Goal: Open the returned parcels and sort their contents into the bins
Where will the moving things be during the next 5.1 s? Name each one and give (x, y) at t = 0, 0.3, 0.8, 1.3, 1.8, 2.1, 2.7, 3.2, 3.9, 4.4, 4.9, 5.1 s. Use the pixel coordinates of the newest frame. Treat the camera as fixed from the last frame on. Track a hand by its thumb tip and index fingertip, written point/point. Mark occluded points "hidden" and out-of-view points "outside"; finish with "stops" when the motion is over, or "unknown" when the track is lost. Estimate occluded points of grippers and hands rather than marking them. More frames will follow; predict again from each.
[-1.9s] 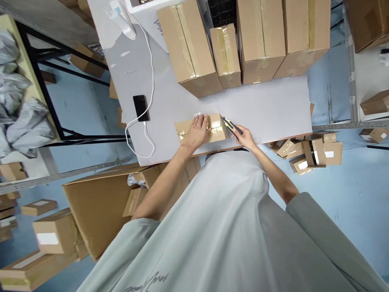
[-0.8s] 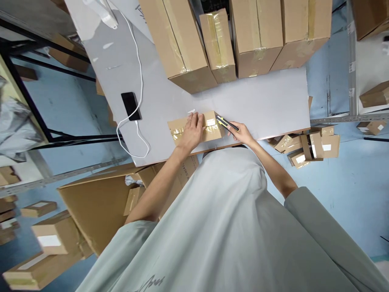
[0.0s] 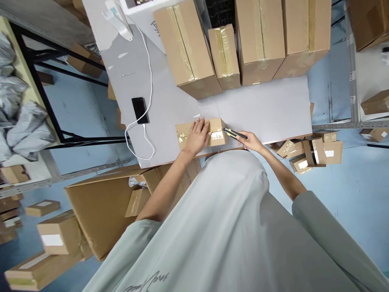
small cardboard shipping box: (201, 134) (200, 136) (200, 137) (201, 137) (202, 140) (201, 135) (220, 119) (221, 120) (223, 124) (221, 127) stops
yellow and black utility knife: (235, 134) (235, 137) (236, 139) (239, 149) (217, 119) (208, 110) (252, 113) (239, 111) (228, 97) (262, 103) (260, 103) (263, 106)
green product carton: hidden hidden hidden hidden (217, 121) (217, 121) (217, 121) (217, 121) (217, 121) (217, 121) (224, 124) (225, 126)
left hand: (212, 134)/(210, 123) (220, 148)/(219, 133) (219, 148)/(218, 136) (221, 148)/(217, 138) (209, 153)/(215, 152) (206, 154)/(214, 153) (205, 144)/(213, 141) (213, 130)/(212, 124) (208, 125)/(202, 117) (189, 130)/(188, 128) (220, 133)/(220, 118) (218, 132)/(220, 120)
right hand: (234, 137)/(233, 136) (234, 139)/(233, 138) (235, 142)/(233, 140) (240, 150)/(238, 148) (220, 136)/(215, 124) (213, 122)/(214, 119) (242, 116)/(248, 118) (229, 130)/(235, 117) (228, 116)/(228, 103) (249, 115)/(255, 107) (249, 114)/(254, 106) (250, 117)/(256, 109)

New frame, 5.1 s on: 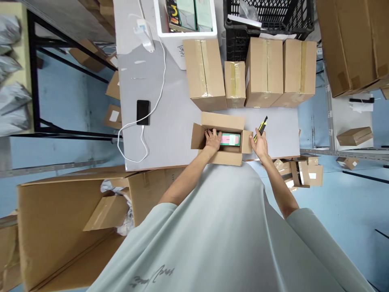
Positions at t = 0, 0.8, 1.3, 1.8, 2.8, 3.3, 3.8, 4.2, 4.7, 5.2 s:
small cardboard shipping box: (221, 139) (223, 139) (219, 139) (220, 141) (221, 142) (225, 138) (287, 134) (287, 133) (284, 133) (284, 133)
yellow and black utility knife: (261, 127) (264, 127) (254, 137) stops
green product carton: (227, 140) (224, 140) (221, 141) (197, 135) (190, 139) (186, 141) (186, 141) (186, 141) (188, 139) (192, 144)
left hand: (218, 145)/(221, 134) (211, 145)/(218, 135) (207, 148)/(214, 136) (180, 146)/(184, 129) (188, 149)/(183, 136) (209, 140)/(207, 127) (266, 126)/(271, 119) (246, 127)/(249, 120) (183, 155)/(170, 147) (175, 144)/(173, 141)
right hand: (250, 135)/(255, 129) (257, 137)/(256, 131) (254, 133)/(252, 131) (245, 140)/(249, 126) (238, 139)/(247, 136) (238, 146)/(243, 139) (288, 151)/(290, 148) (278, 146)/(283, 140) (202, 140)/(195, 128) (204, 145)/(200, 136)

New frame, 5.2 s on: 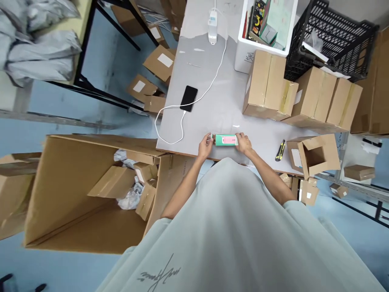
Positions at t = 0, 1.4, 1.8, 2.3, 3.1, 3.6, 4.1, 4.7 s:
green product carton: (226, 140) (253, 145) (239, 141) (240, 141) (242, 135) (248, 137) (247, 137) (254, 144)
left hand: (216, 137)/(211, 133) (251, 141)/(249, 131) (235, 122)/(235, 121) (239, 120)/(239, 121) (244, 154)/(242, 140) (246, 154)/(240, 137) (248, 156)/(239, 143) (251, 163)/(248, 154)
right hand: (238, 145)/(235, 136) (254, 158)/(262, 145) (247, 165)/(249, 149) (239, 161)/(248, 141) (246, 152)/(245, 136) (246, 143)/(251, 130) (251, 145)/(252, 131) (257, 147)/(251, 138)

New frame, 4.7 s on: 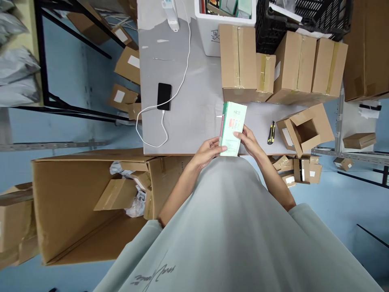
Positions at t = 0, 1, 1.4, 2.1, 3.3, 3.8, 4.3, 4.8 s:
green product carton: (233, 129) (228, 135) (225, 141) (226, 149) (224, 149) (220, 153) (204, 138) (211, 130)
pink bottle: hidden hidden hidden hidden (239, 135) (238, 141) (249, 121) (242, 134)
left hand: (229, 149)/(229, 141) (228, 152)/(223, 137) (222, 159)/(219, 140) (217, 164)/(221, 146) (215, 163)/(219, 143) (209, 165)/(216, 148) (201, 149)/(199, 141) (213, 144)/(204, 135)
right hand: (232, 132)/(229, 123) (229, 137)/(227, 124) (236, 126)/(234, 117) (240, 128)/(235, 122) (237, 138)/(232, 136) (242, 147)/(237, 136) (268, 113)/(261, 111) (256, 114)/(245, 118)

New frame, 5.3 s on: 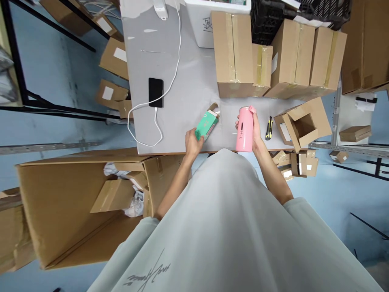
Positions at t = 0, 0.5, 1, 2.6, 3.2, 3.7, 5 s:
pink bottle: (245, 130) (240, 126) (237, 127) (241, 132) (235, 130) (238, 132) (247, 119)
left hand: (205, 136)/(199, 128) (238, 148)/(238, 135) (237, 148)/(228, 129) (230, 150)/(234, 141) (235, 153)/(230, 141) (235, 152)/(234, 143) (209, 142)/(201, 132)
right hand: (244, 106)/(234, 114) (255, 102)/(240, 101) (237, 113)/(239, 102) (250, 111)/(241, 111) (254, 110)/(245, 109) (244, 115)/(239, 114) (258, 109)/(257, 108)

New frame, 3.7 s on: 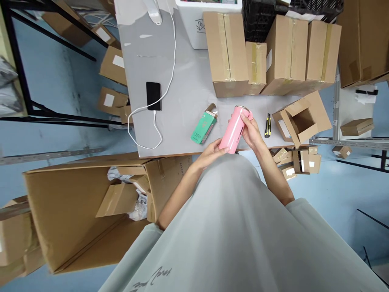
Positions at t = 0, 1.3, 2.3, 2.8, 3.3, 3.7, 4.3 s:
green product carton: (204, 127) (210, 127) (213, 138) (211, 137) (216, 138) (220, 139) (215, 140)
pink bottle: (235, 130) (244, 116) (243, 118) (236, 121) (232, 127) (236, 125) hidden
left hand: (232, 150)/(232, 141) (208, 142)/(200, 132) (205, 151)/(209, 137) (202, 151)/(206, 136) (206, 152)/(211, 137) (209, 152)/(214, 137) (207, 151)/(211, 137)
right hand: (239, 112)/(235, 112) (255, 106)/(254, 105) (252, 111)/(261, 104) (239, 117)/(250, 110) (229, 126)/(232, 120) (234, 123)/(239, 124) (233, 135)/(231, 122)

